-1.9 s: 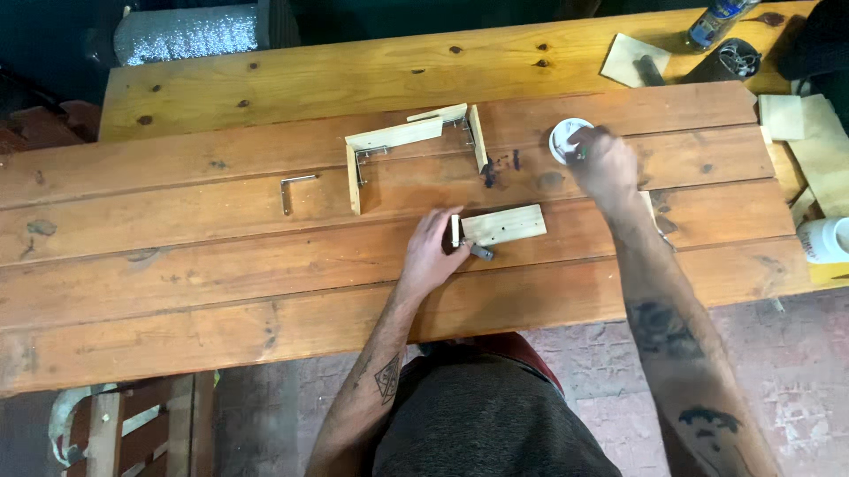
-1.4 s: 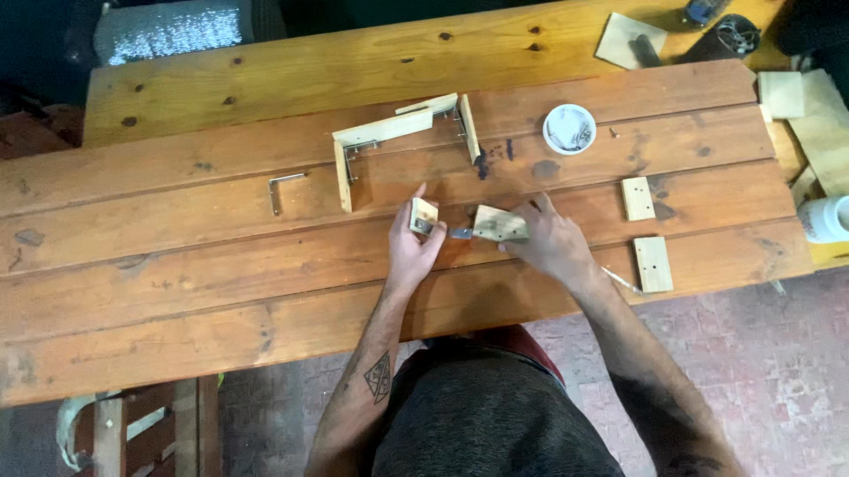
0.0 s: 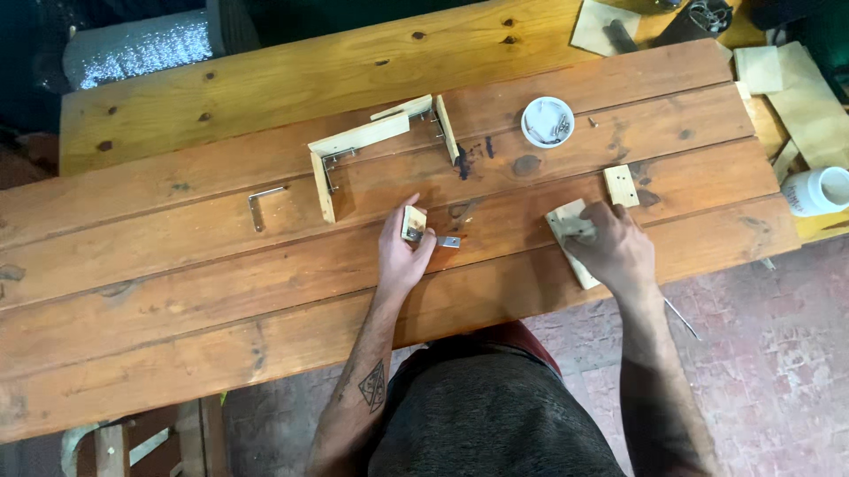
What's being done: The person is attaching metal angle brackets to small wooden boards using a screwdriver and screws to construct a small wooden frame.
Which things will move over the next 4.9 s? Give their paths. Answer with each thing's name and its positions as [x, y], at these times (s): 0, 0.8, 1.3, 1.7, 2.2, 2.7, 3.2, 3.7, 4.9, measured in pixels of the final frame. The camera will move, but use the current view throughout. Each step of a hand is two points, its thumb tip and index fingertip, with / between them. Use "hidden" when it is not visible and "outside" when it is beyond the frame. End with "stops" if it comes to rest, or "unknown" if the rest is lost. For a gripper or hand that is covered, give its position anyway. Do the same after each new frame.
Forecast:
long wooden board: [574, 249] [634, 257] [631, 268] stops
medium wooden block with two holes: [577, 229] [633, 217] [628, 225] [624, 233] stops
small wooden block: [414, 223] [415, 225] [424, 219] [453, 266] [462, 247] stops
metal angle bracket: [440, 241] [440, 243] [411, 228] [439, 252] [453, 234] stops
green-handled screwdriver: [666, 302] [704, 307] [705, 310] [552, 263] [551, 247] [551, 252] [526, 190] [493, 214] [461, 220]
left hand: [430, 235]/[420, 196] [427, 233]/[421, 199] [431, 234]/[415, 207] [450, 272]/[449, 234] [428, 253]/[440, 227] [455, 266]/[444, 228] [460, 271]/[454, 236] stops
right hand: [564, 246]/[584, 220] [620, 225]/[638, 206] [610, 232]/[636, 211] [473, 262]/[445, 244] [467, 265]/[463, 230] [468, 262]/[465, 231] [517, 196]/[516, 179] [492, 204]/[491, 197] [465, 220]/[445, 204]

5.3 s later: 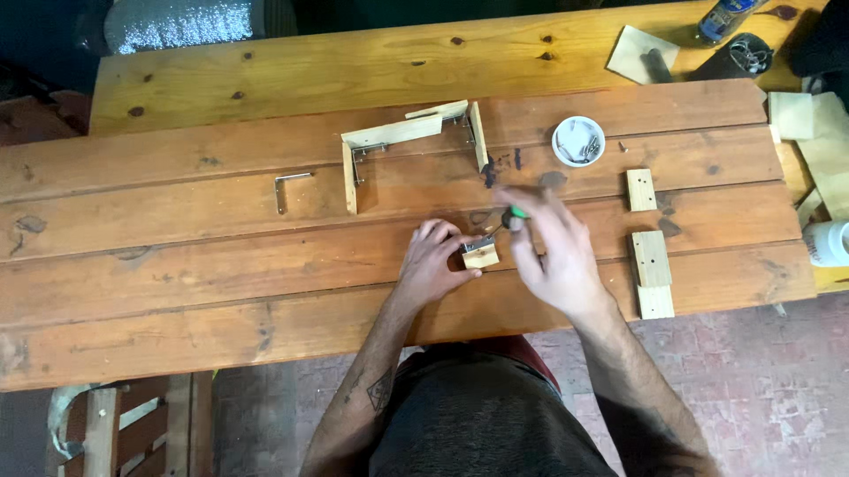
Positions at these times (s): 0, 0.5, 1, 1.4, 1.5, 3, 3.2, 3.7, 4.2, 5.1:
green-handled screwdriver: [507, 220] [516, 217] [516, 212] [518, 209] [520, 211] [517, 218] [518, 223] [518, 225] [532, 234] [578, 238]
right hand: [520, 219]/[497, 193] [527, 212]/[518, 177] [521, 208]/[530, 176] [527, 200]/[513, 180] [543, 196]/[512, 178] [527, 213]/[531, 178] [518, 225]/[513, 201] [524, 224]/[531, 187] [542, 238]/[518, 208] [518, 217]/[527, 216]

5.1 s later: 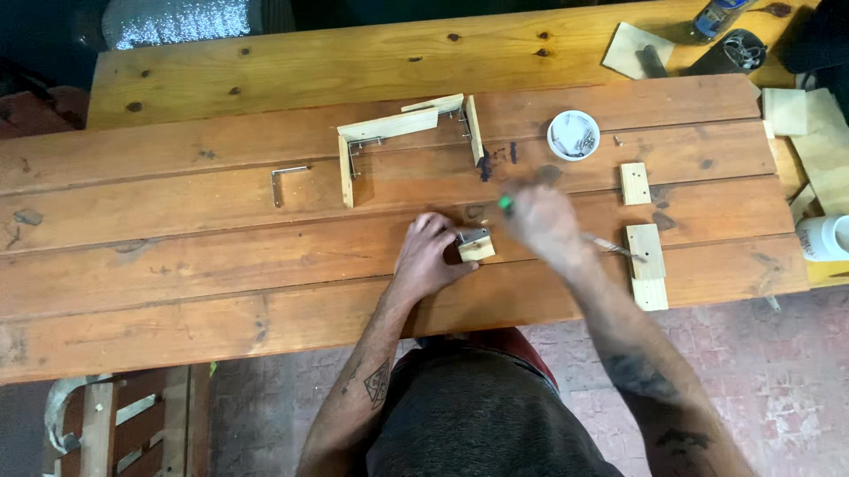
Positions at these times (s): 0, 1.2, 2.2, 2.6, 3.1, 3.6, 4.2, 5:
green-handled screwdriver: [573, 231] [496, 211] [475, 230] [473, 234] [473, 235] [465, 246] [461, 231] [469, 231]
right hand: [513, 210]/[523, 208] [486, 207]/[494, 172] [472, 234]/[452, 213] [476, 235]/[448, 217] [478, 235]/[448, 218] [455, 252]/[447, 233] [459, 235]/[441, 217] [466, 236]/[451, 216]

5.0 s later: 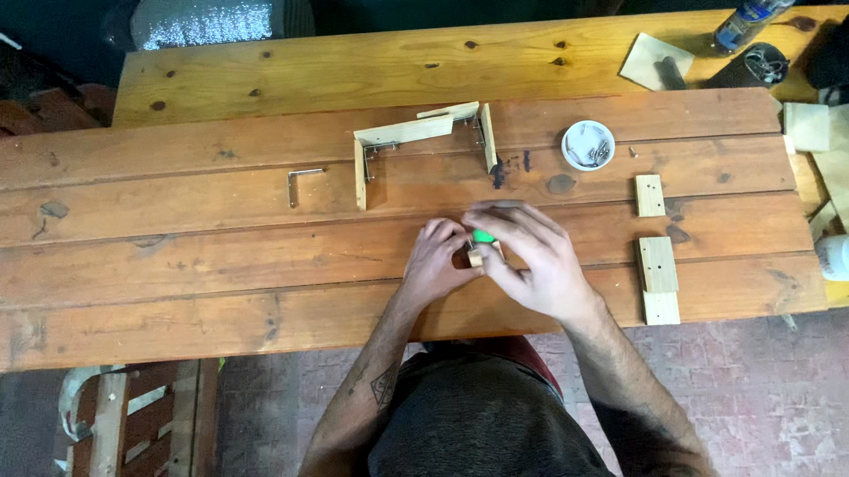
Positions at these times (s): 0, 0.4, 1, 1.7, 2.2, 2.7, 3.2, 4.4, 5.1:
small wooden block: [479, 257] [479, 258] [477, 257] [483, 256] [480, 258] [492, 253] [487, 256] [600, 205] [648, 182]
metal angle bracket: [471, 246] [473, 246] [474, 245] [476, 244] [476, 243] [486, 242] [454, 253] [457, 255] [458, 248]
green-handled screwdriver: [480, 238] [482, 242] [532, 251] [572, 259] [560, 266] [657, 199] [570, 251] [690, 256] [722, 243]
left hand: [486, 273]/[473, 244] [487, 273]/[475, 243] [486, 273]/[474, 243] [484, 271]/[481, 237] [484, 271]/[470, 245] [491, 273]/[483, 240] [446, 227]/[462, 224] [449, 229]/[461, 231] [445, 234]/[450, 222]
right hand: [478, 243]/[463, 223] [485, 245]/[466, 228] [484, 257]/[477, 245] [485, 239]/[487, 223] [481, 250]/[489, 238] [593, 152]/[597, 145] [485, 274]/[479, 246] [594, 218]/[610, 203] [625, 197]/[664, 190]

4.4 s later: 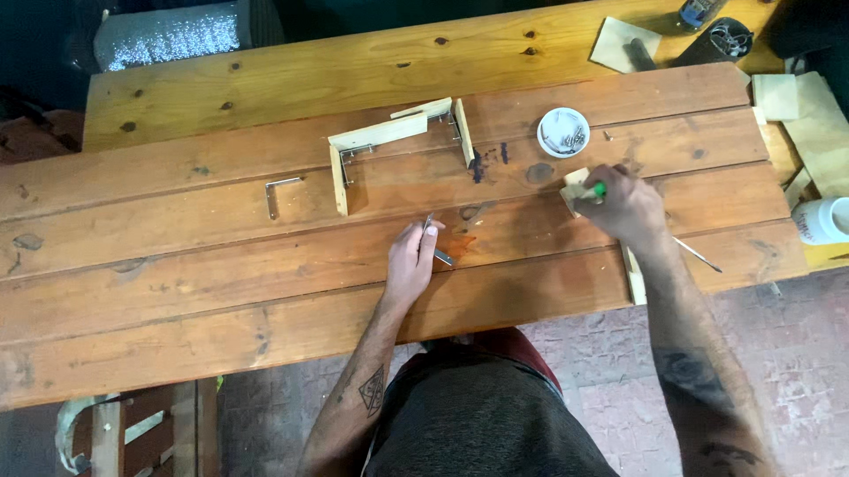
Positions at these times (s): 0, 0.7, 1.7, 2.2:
small wooden block: [577, 191] [622, 165] stops
metal angle bracket: [439, 253] [440, 245] [270, 204] [277, 184]
green-handled screwdriver: [667, 235] [697, 219] [566, 261] [568, 261]
left hand: [429, 227]/[442, 229] [426, 233]/[430, 220] [262, 205]/[262, 204] [272, 192]/[268, 187]
right hand: [572, 205]/[586, 188] [601, 182]/[638, 171] [488, 243]/[501, 221] [490, 241]/[502, 219]

